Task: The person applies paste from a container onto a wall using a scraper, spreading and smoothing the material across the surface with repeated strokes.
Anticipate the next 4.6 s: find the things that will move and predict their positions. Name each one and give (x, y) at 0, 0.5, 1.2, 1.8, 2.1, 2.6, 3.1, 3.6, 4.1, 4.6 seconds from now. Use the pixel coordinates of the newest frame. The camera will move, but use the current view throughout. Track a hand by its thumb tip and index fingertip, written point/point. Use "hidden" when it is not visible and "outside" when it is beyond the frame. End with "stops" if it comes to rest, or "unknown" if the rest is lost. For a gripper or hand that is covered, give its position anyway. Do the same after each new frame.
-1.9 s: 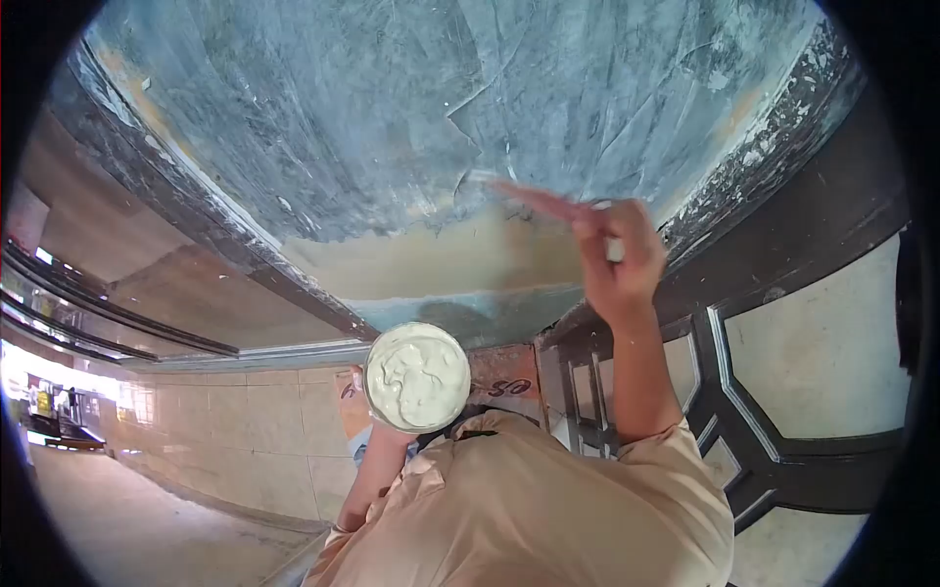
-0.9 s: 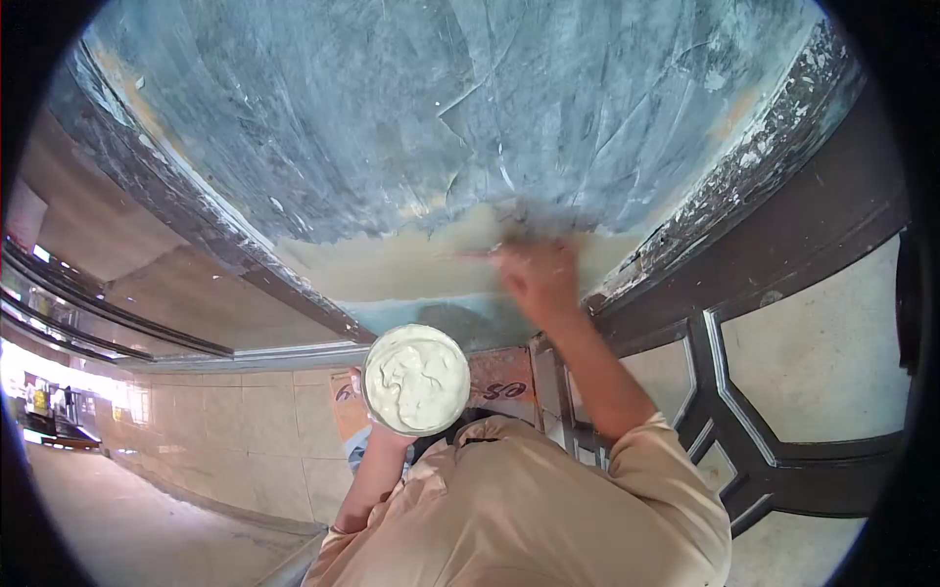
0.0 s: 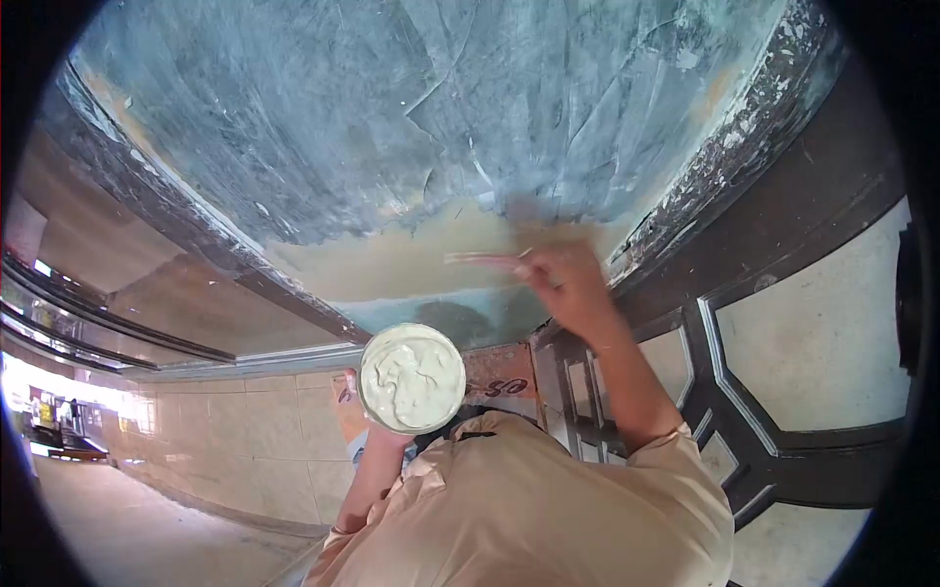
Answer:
round container of white paste: (411, 377) (413, 383) (359, 394) (325, 391) (323, 390) (326, 386) (305, 392) (293, 392) (294, 388) (318, 384)
red plastic scraper: (491, 260) (501, 233) (435, 300) (407, 297) (442, 186) (371, 260) (333, 284) (340, 310) (361, 319) (424, 272)
left hand: (342, 371)/(395, 338) (343, 378)/(397, 343) (294, 385)/(345, 350) (263, 383)/(312, 350) (264, 377)/(312, 349) (271, 374)/(315, 353) (254, 383)/(296, 358) (242, 382)/(283, 357) (246, 373)/(289, 351) (269, 368)/(307, 349)
right hand: (532, 265)/(536, 259) (536, 244)/(536, 237) (456, 308)/(454, 300) (430, 301)/(435, 294) (467, 215)/(477, 207) (394, 268)/(393, 260) (354, 291)/(355, 288) (358, 315)/(357, 313) (379, 323)/(376, 318) (447, 282)/(449, 275)

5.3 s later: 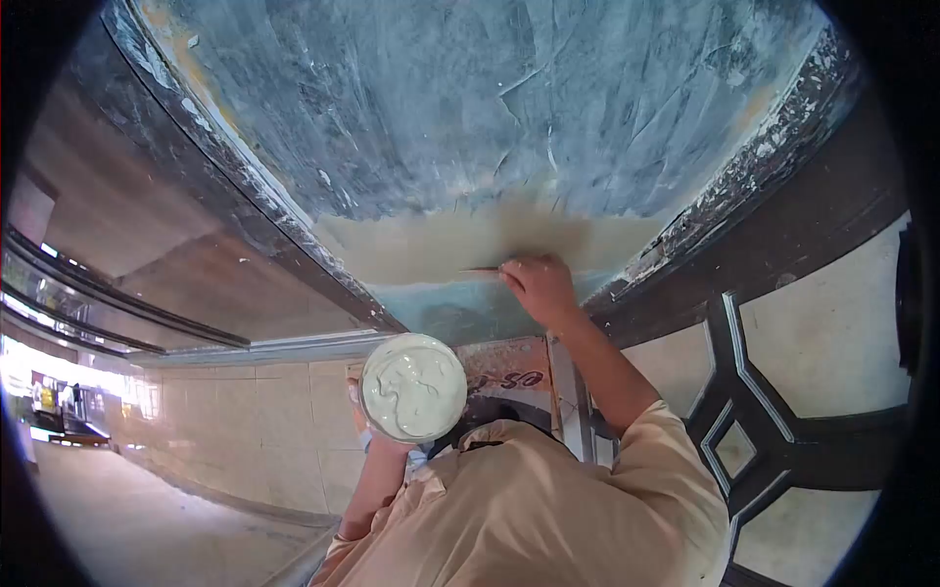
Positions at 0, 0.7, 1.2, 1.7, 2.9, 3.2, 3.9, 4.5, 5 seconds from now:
round container of white paste: (413, 387) (452, 397) (432, 388) (406, 384) (449, 370) (427, 368) (373, 378) (355, 366) hidden
red plastic scraper: (492, 270) (510, 228) (501, 260) (504, 251) (525, 337) (499, 326) (364, 376) (362, 342) (361, 364)
left hand: (345, 379)/(406, 345) (385, 403)/(446, 356) (358, 385)/(420, 345) (336, 378)/(392, 343) (371, 386)/(437, 324) (349, 396)/(401, 325) (290, 369)/(354, 322) (281, 361)/(337, 315) unknown
right hand: (505, 280)/(506, 272) (532, 228)/(544, 227) (516, 264)/(520, 259) (523, 252)/(531, 250) (559, 358)/(545, 348) (539, 363)/(524, 358) (402, 362)/(382, 354) (356, 324)/(365, 297) (354, 354)/(363, 333)

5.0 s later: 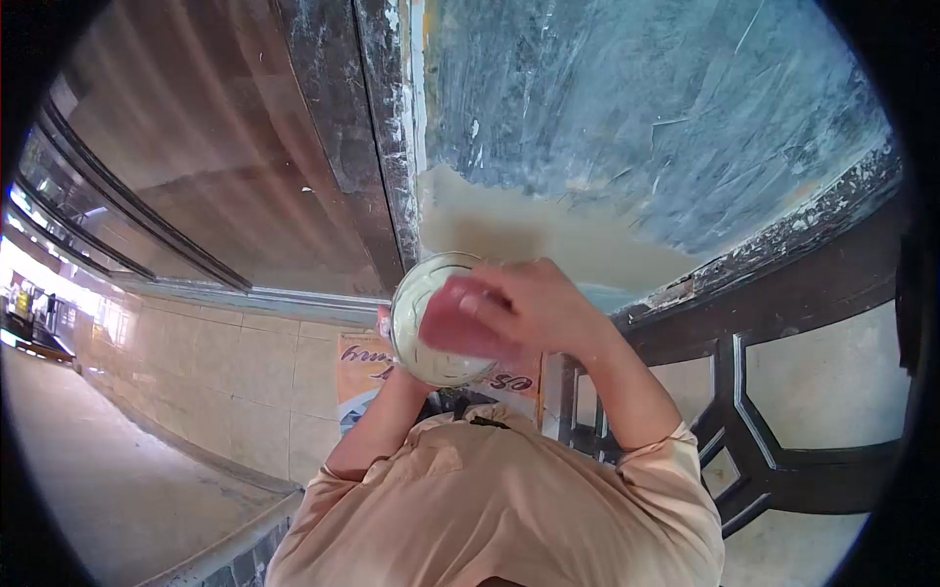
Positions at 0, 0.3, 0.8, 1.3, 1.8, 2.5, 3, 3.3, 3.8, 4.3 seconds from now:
round container of white paste: hidden hidden hidden hidden hidden (513, 337) (522, 344) (525, 348) (526, 346) (532, 341)
red plastic scraper: (470, 320) (490, 303) (530, 286) (582, 295) (591, 306) (585, 302) (636, 272) (671, 233) (704, 228) (680, 245)
right hand: (470, 307)/(476, 290) (493, 291)/(502, 272) (542, 252)/(546, 258) (583, 275)/(583, 256) (590, 295)/(588, 274) (603, 298)/(599, 284) (653, 275)/(655, 266) (690, 238)/(689, 232) (717, 236)/(715, 229) (701, 250)/(703, 243)

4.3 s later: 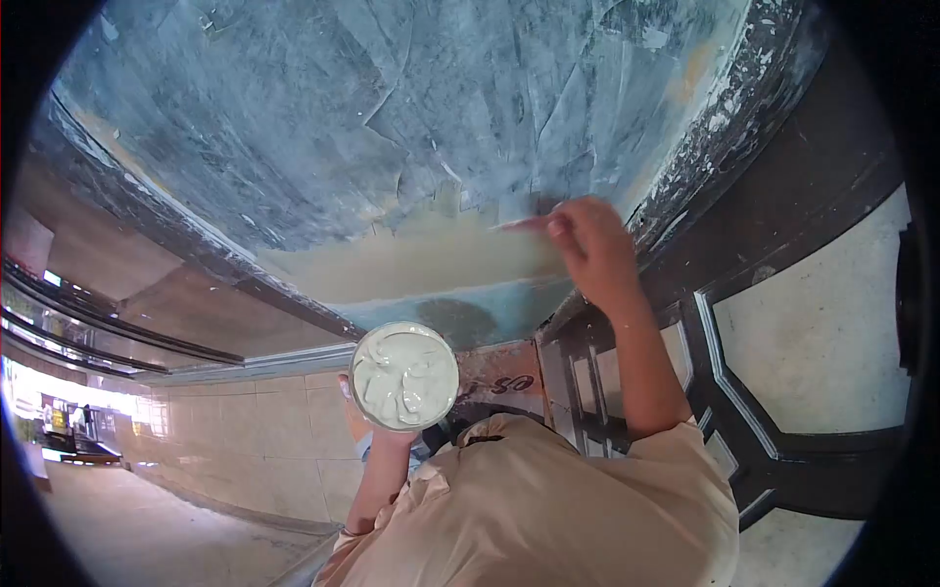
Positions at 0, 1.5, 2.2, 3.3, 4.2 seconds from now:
round container of white paste: (404, 376) (384, 382) (338, 394) (293, 407) (285, 401)
red plastic scraper: (529, 225) (478, 267) (469, 287) (392, 283) (359, 282)
left hand: (337, 380)/(400, 335) (320, 385)/(370, 346) (277, 394)/(329, 356) (240, 404)/(291, 366) (233, 390)/(284, 362)
right hand: (562, 218)/(567, 208) (491, 269)/(492, 259) (470, 292)/(473, 284) (393, 293)/(392, 280) (369, 287)/(373, 275)

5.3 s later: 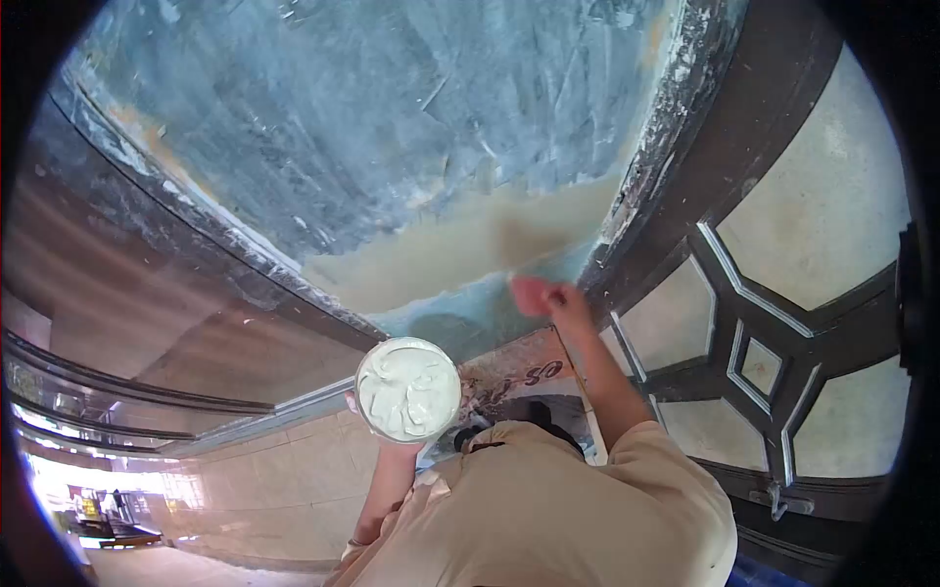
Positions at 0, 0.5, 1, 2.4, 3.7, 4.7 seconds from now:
round container of white paste: hidden (450, 374) (492, 357) (503, 346) (393, 379) (344, 412)
red plastic scraper: (533, 295) (560, 269) (580, 215) (567, 273) (477, 298) (426, 322)
right hand: (543, 294)/(546, 293) (573, 277)/(572, 281) (594, 214)/(588, 221) (579, 269)/(572, 279) (487, 298)/(484, 302) (432, 323)/(431, 325)

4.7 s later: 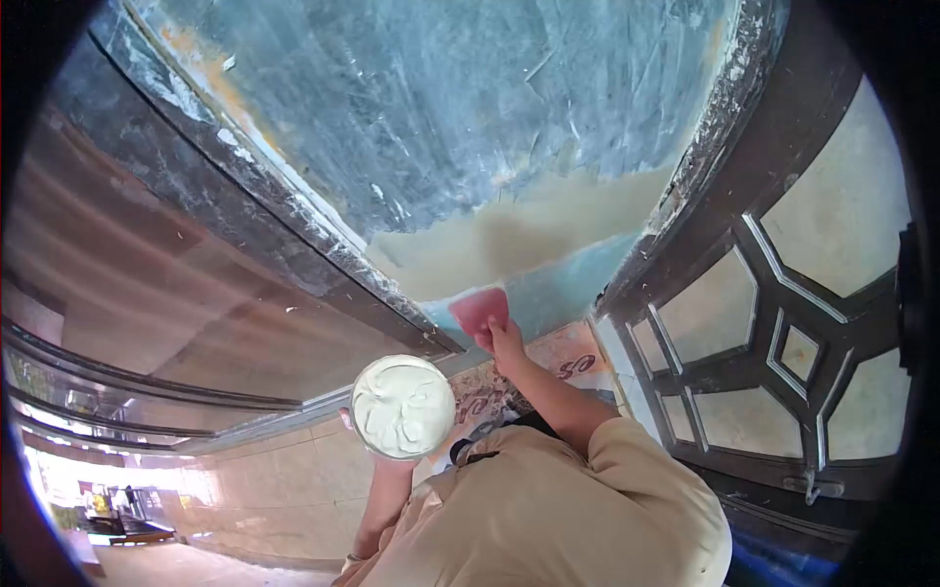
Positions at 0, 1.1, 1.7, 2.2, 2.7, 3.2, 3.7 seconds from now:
round container of white paste: (402, 406) (407, 408) (432, 386) (479, 344) (509, 337) (536, 331) (531, 339)
red plastic scraper: (480, 311) (485, 316) (525, 334) (575, 272) (583, 262) (601, 273) (568, 273)
left hand: (342, 409)/(392, 371) (341, 415)/(392, 372) (363, 400)/(412, 351) (401, 357)/(463, 301) (511, 356)/(488, 315) (509, 327)/(526, 294) (484, 337)/(504, 301)
right hand: (488, 312)/(485, 314) (493, 317)/(500, 322) (536, 325)/(540, 329) (585, 246)/(584, 230) (580, 234)/(575, 232) (589, 248)/(573, 247) (554, 259)/(543, 256)

